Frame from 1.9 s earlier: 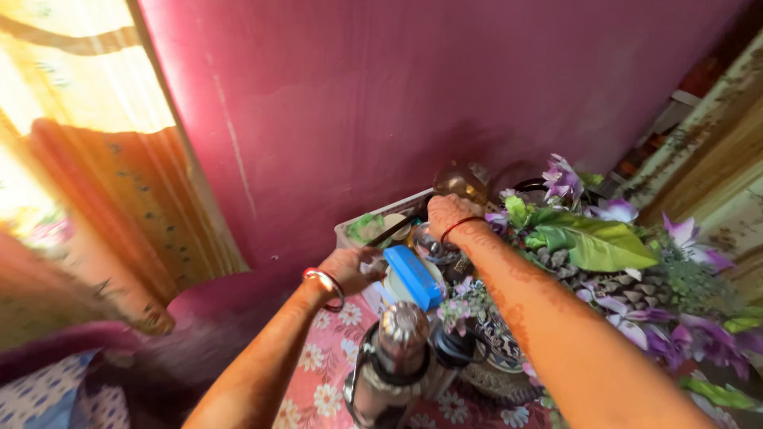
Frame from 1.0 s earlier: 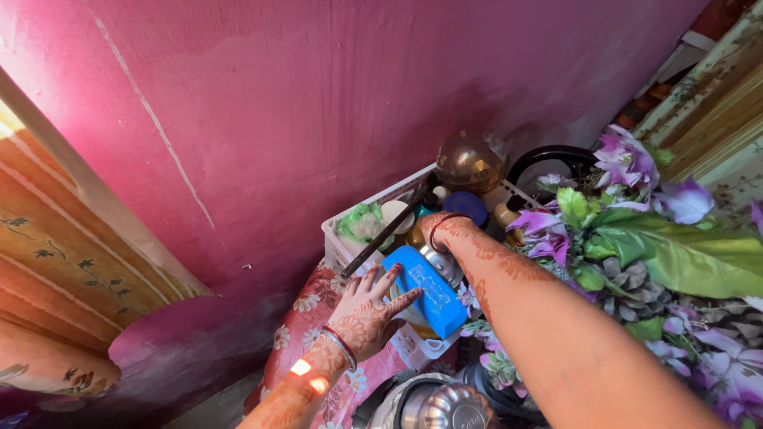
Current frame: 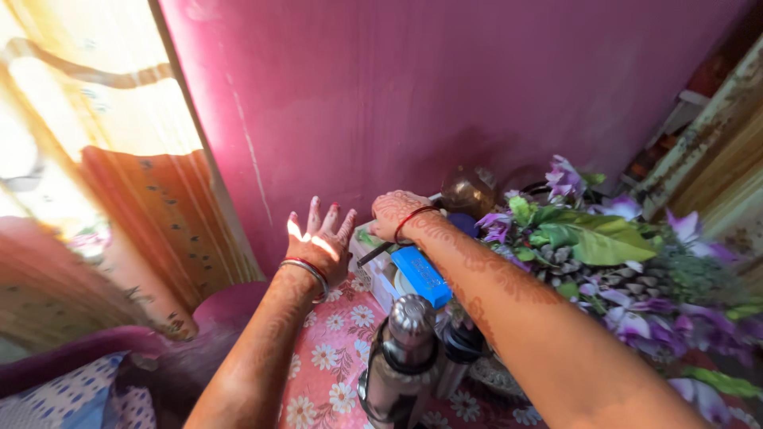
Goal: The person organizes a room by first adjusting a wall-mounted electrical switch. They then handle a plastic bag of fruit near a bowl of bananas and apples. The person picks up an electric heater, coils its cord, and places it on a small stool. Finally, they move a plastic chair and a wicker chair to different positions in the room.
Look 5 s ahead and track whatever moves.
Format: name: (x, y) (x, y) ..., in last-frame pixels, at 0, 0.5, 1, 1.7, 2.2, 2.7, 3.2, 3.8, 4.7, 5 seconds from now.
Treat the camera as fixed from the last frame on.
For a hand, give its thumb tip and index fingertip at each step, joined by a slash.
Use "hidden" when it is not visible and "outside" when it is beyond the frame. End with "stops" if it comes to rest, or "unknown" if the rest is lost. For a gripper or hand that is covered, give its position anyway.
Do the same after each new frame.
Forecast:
left hand: (347, 262)/(349, 213) (365, 340)/(349, 262) outside outside outside outside outside outside outside outside
right hand: (370, 231)/(382, 220) (367, 322)/(365, 268) outside outside outside outside outside outside/(729, 378) outside outside

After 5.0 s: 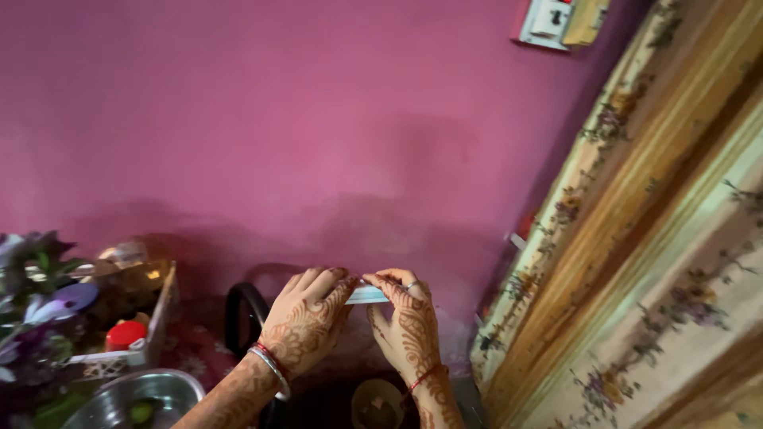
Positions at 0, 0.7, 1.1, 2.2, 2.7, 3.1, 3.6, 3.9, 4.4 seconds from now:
white remote control: (364, 293) (426, 278) (558, 238) outside outside outside outside outside outside
left hand: (344, 309)/(355, 278) (408, 296)/(422, 259) (552, 250)/(565, 223) outside outside outside outside outside outside
right hand: (371, 306)/(367, 275) (432, 293)/(440, 261) (567, 253)/(581, 220) outside outside outside outside outside outside

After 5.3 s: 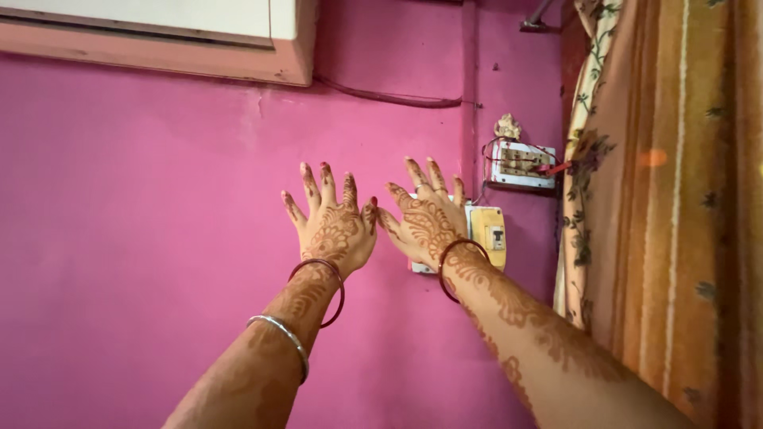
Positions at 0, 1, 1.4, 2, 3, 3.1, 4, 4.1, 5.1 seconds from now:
left hand: (371, 205)/(345, 174) (305, 422)/(260, 377) outside outside outside outside unknown
right hand: (379, 217)/(389, 184) outside/(334, 376) outside outside outside outside unknown

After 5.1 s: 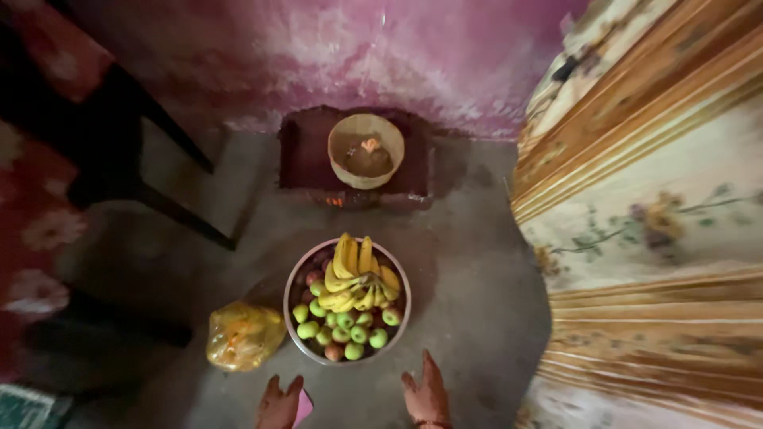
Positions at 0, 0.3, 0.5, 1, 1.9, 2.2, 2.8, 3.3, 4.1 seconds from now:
metal bowl of bananas and apples: (347, 300) (347, 300) (343, 290) (330, 281) (315, 263) (311, 260) (298, 275) stops
yellow plastic bag of produce: (244, 336) (244, 336) (244, 336) (244, 336) (244, 336) (244, 336) (244, 336) (241, 346) (265, 360)
left hand: (298, 372)/(272, 370) (289, 330)/(291, 337) (292, 318)/(304, 314) (283, 306)/(277, 313) (266, 298)/(264, 309) (264, 294)/(261, 305) (264, 312)/(260, 309) (246, 349)/(225, 338) (237, 313)/(232, 321)
right hand: (405, 372)/(427, 355) (406, 330)/(415, 337) (404, 316)/(410, 323) (394, 288)/(399, 293) (366, 269)/(371, 272) (361, 266)/(367, 268) (307, 265)/(308, 257) (242, 317)/(242, 315) (249, 321)/(253, 321)

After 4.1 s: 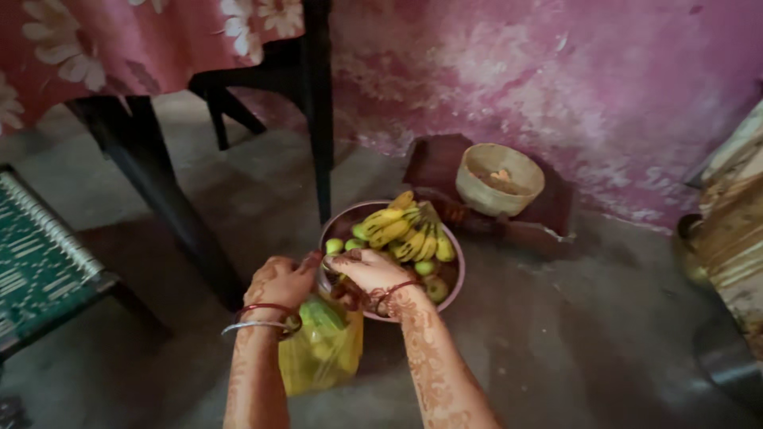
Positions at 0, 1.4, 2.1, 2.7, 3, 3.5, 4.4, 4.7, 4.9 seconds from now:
yellow plastic bag of produce: (320, 340) (475, 269) (476, 279) (472, 277) (467, 253) stops
left hand: (313, 256)/(299, 273) (528, 294)/(518, 264) (485, 304)/(480, 291) (483, 307)/(467, 275) (480, 285)/(466, 245) (469, 293)/(463, 248) (490, 188)/(441, 49) unknown
right hand: (329, 259)/(331, 268) (491, 213)/(492, 199) (502, 244)/(501, 236) (498, 273)/(480, 279) (513, 256)/(543, 262) (487, 279)/(525, 265) (543, 186)/(724, 142) unknown

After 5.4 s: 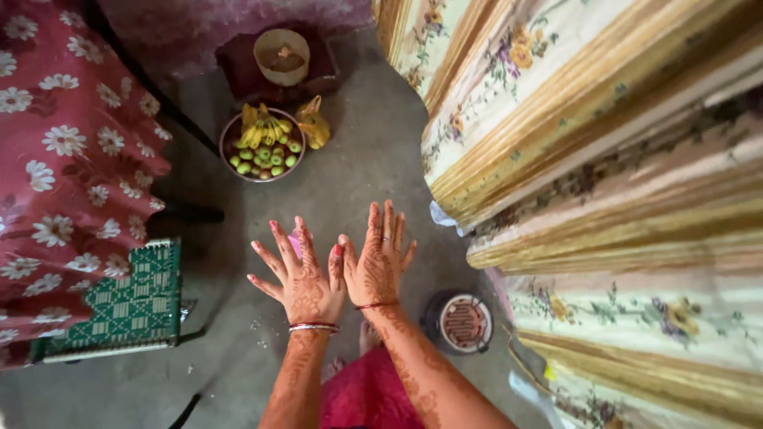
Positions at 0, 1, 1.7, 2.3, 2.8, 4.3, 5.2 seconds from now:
red and yellow heater cord: (515, 352) (515, 352) (515, 352) (515, 352) (515, 352) (512, 390) outside
left hand: (340, 248)/(298, 220) (438, 358)/(402, 326) outside/(471, 421) outside (538, 420)/(522, 398) outside outside
right hand: (342, 239)/(378, 202) (442, 346)/(475, 312) outside/(521, 416) outside (533, 406)/(535, 402) (516, 408)/(509, 415) outside

